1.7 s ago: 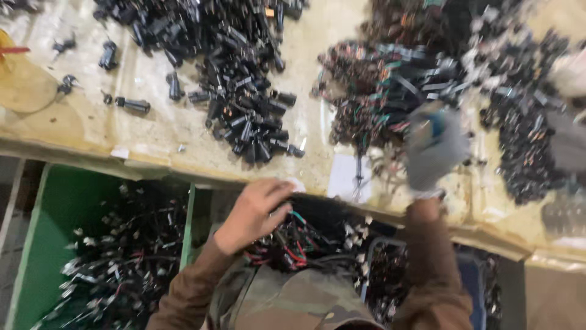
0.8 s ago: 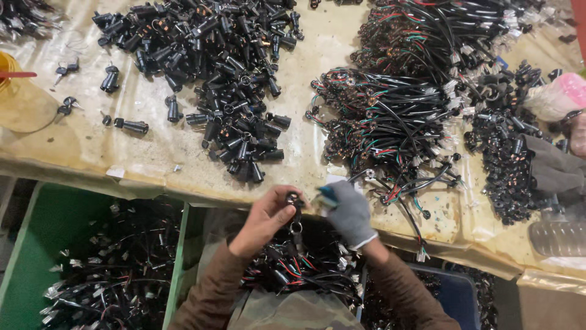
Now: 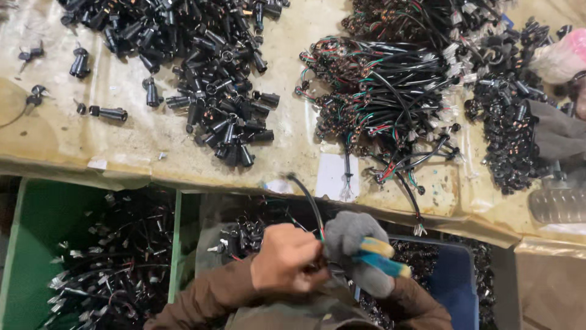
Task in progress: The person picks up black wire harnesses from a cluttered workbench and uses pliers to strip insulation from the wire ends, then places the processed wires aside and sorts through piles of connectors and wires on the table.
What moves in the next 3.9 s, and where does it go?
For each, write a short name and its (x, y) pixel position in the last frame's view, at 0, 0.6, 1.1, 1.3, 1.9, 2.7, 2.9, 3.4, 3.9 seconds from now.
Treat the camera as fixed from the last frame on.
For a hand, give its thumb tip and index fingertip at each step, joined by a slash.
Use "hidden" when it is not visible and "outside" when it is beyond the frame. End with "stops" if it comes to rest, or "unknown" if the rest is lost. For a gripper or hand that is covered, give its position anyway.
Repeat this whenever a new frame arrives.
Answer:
blue and yellow pliers: (377, 257) (399, 260) (405, 284) (383, 236) (368, 168) (365, 197) (409, 186) (367, 177) (335, 192)
black ignition lock barrel: (312, 266) (315, 273) (316, 273) (292, 232) (290, 272) (285, 278) (261, 274) (274, 272) (274, 272)
black wire harness: (311, 202) (326, 207) (337, 208) (317, 182) (324, 282) (316, 289) (319, 309) (314, 281) (314, 281)
left hand: (320, 263)/(310, 253) (327, 284)/(328, 257) (330, 277)/(334, 258) (302, 234)/(305, 220) (308, 288)/(325, 283) (293, 291)/(310, 289) (281, 293)/(292, 293) (287, 246)/(302, 224) (280, 92)/(279, 88)
right hand: (368, 270)/(353, 248) (402, 287)/(376, 278) (380, 295)/(368, 290) (370, 219)/(367, 226) (367, 171)/(375, 161) (358, 198)/(370, 190) (400, 184)/(411, 178) (375, 183)/(373, 168) (342, 199)/(342, 185)

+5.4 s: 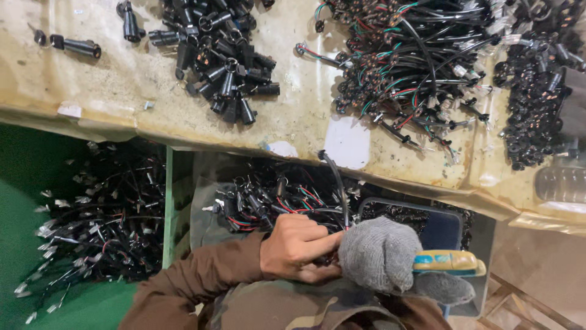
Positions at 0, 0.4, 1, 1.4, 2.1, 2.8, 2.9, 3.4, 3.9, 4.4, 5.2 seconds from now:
blue and yellow pliers: (441, 263) (385, 202) (334, 75) (298, 137) (308, 106) (347, 224) (433, 263) (418, 249) (366, 144) (306, 143) (347, 198)
black ignition lock barrel: (325, 259) (317, 226) hidden hidden hidden hidden hidden hidden hidden hidden hidden
black wire harness: (340, 185) (345, 153) hidden hidden hidden hidden hidden hidden hidden hidden hidden
black ignition lock barrel: hidden hidden hidden (269, 65) (258, 141) (308, 214) (322, 234) (331, 244) (288, 218) hidden hidden
black wire harness: (328, 61) (328, 61) (321, 52) (311, 78) (294, 125) (308, 241) (337, 211) (356, 261) (322, 212) hidden hidden
black ignition lock barrel: hidden hidden hidden hidden hidden hidden hidden hidden (261, 99) (272, 101) (312, 207)
left hand: (333, 266)/(342, 232) (323, 243)/(329, 224) (262, 126)/(282, 112) (270, 70)/(283, 56) (275, 151)/(276, 128) (322, 230)/(322, 210) (332, 243)/(337, 222) (340, 258)/(342, 239) (292, 246)/(306, 220) (280, 111)/(276, 94) (325, 218)/(327, 203)
right hand: (406, 306)/(381, 299) (371, 207)/(343, 216) (317, 75)/(317, 73) (300, 145)/(306, 125) (306, 113)/(304, 97) (337, 212)/(336, 205) (361, 234)/(360, 230) (397, 246)/(382, 253) (336, 136)/(344, 130) (298, 154)/(308, 133) (333, 210)/(335, 197)

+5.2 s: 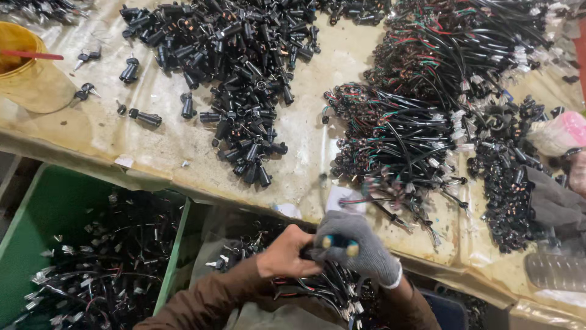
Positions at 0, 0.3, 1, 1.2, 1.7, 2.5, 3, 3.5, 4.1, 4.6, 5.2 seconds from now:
blue and yellow pliers: (339, 244) (329, 237) (419, 270) (416, 274) (397, 238) (340, 218) (357, 213) (337, 276) (397, 264) (348, 256) (390, 324)
black ignition lock barrel: (309, 252) (302, 240) (329, 291) (328, 292) (312, 280) hidden hidden hidden hidden hidden hidden
black wire harness: (323, 197) (342, 195) (340, 227) (339, 229) (334, 237) hidden hidden hidden hidden hidden hidden
black ignition lock barrel: hidden hidden (283, 148) (283, 148) (283, 148) (284, 135) (295, 210) (309, 278) (317, 265) (307, 257) (273, 227)
black wire harness: (377, 205) (377, 205) (377, 205) (377, 205) (377, 205) (376, 205) (380, 202) (355, 222) (378, 217) (368, 221) (379, 248)
left hand: (320, 268)/(323, 256) (312, 255)/(312, 241) (336, 308)/(345, 276) (334, 311)/(343, 275) (311, 298)/(315, 281) (293, 146)/(292, 127) (289, 198)/(311, 192) (315, 299)/(313, 281) (325, 280)/(326, 270) (315, 271)/(317, 255) (337, 298)/(341, 289)
right hand: (327, 254)/(329, 242) (314, 239)/(322, 232) (420, 289)/(389, 294) (420, 294)/(387, 296) (370, 248)/(367, 254) (339, 227)/(342, 209) (341, 210)/(349, 202) (321, 281)/(318, 267) (359, 266)/(364, 257) (332, 257)/(336, 249) (381, 312)/(362, 313)

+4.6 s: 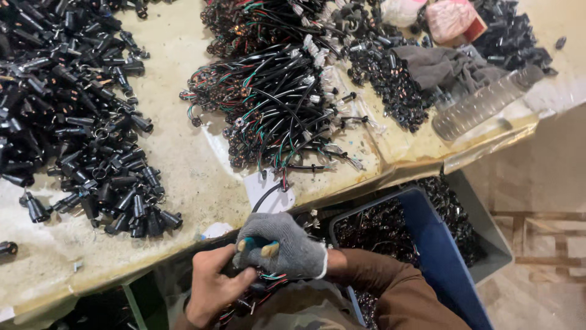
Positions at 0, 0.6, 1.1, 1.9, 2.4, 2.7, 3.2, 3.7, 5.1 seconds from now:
blue and yellow pliers: (257, 247) (323, 279) (298, 163) (253, 194) (245, 197) (273, 168) (264, 255) (244, 270) (258, 205)
black ignition lock barrel: (233, 268) (180, 267) (131, 267) hidden hidden hidden hidden hidden hidden
black wire harness: (265, 196) (289, 213) (189, 195) (275, 279) hidden hidden hidden hidden hidden
black ignition lock barrel: hidden hidden hidden hidden (120, 197) (154, 232) (243, 281) (221, 285) hidden
black wire harness: hidden hidden (274, 175) (251, 196) (256, 197) (261, 197) (232, 210) (242, 208) (293, 270)
left hand: (255, 270)/(249, 254) (286, 278)/(285, 268) (160, 257)/(149, 236) (256, 301)/(258, 268) (131, 189)/(118, 174) (171, 230)/(176, 211) (257, 292)/(253, 282) (250, 284)/(247, 268) (164, 248)/(172, 212)
right hand: (243, 259)/(242, 249) (306, 278)/(298, 286) (290, 161)/(295, 150) (251, 199)/(239, 190) (243, 204)/(243, 192) (249, 185)/(254, 177) (257, 283)/(251, 264) (222, 271)/(223, 257) (252, 203)/(251, 196)

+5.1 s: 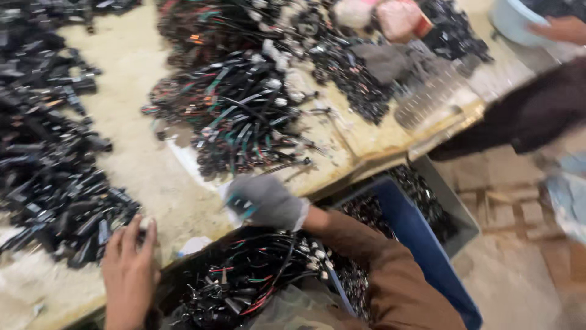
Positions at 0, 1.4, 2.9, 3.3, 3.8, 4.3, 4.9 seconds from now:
blue and yellow pliers: (241, 207) (233, 269) (231, 211) (228, 214) (239, 271) (309, 265) (243, 185)
black ignition lock barrel: (139, 237) (208, 290) hidden hidden hidden hidden hidden
black wire harness: (279, 168) (240, 302) hidden hidden hidden hidden hidden
black ignition lock barrel: hidden hidden (94, 250) (133, 252) (227, 292) (260, 302) hidden
black wire harness: hidden hidden (228, 170) (233, 171) (188, 265) (236, 256) (268, 275)
left hand: (146, 265)/(151, 226) (229, 288)/(228, 268) (106, 250)/(79, 252) (122, 256)/(129, 236) (243, 293)/(234, 276) (276, 302)/(268, 279) outside/(253, 292)
right hand: (235, 206)/(233, 199) (221, 279)/(222, 265) (223, 219)/(225, 206) (224, 214)/(223, 203) (217, 295)/(219, 290) (296, 292)/(291, 293) (240, 178)/(232, 174)

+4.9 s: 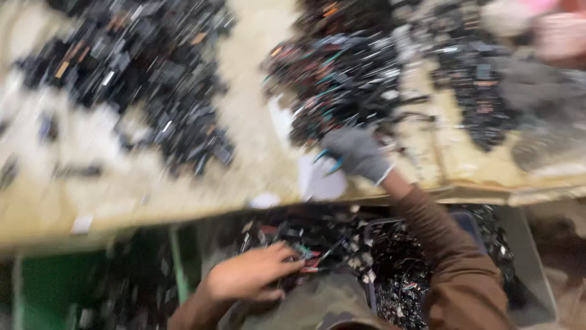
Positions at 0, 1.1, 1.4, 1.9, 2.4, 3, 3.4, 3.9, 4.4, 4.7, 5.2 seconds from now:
blue and yellow pliers: (328, 162) (328, 156) (366, 239) (337, 218) (299, 229) (336, 261) (361, 188) (339, 130) (331, 135) (338, 37) (348, 54)
black ignition lock barrel: hidden (262, 217) hidden hidden hidden hidden (257, 275) (290, 260) (293, 263) (291, 257) (291, 262)
black wire harness: hidden hidden (353, 151) (320, 163) (292, 180) (302, 207) (300, 231) (327, 225) (329, 228) (330, 223) (326, 228)
left hand: (292, 291)/(310, 260) (265, 208)/(276, 222) (279, 232)/(280, 218) (274, 228)/(277, 215) (284, 243)/(289, 232) (294, 259)/(303, 249) (277, 280)/(290, 268) (289, 276)/(303, 266) (291, 283)/(304, 271) (288, 277)/(301, 266) (290, 282)/(303, 271)
right hand: (327, 155)/(322, 148) (312, 165)/(318, 157) (355, 238)/(340, 225) (326, 235)/(323, 214) (296, 244)/(292, 225) (315, 278)/(307, 256) (354, 189)/(360, 175) (350, 137)/(355, 124) (342, 137)/(345, 119) (350, 49)/(351, 39) (348, 60)/(357, 47)

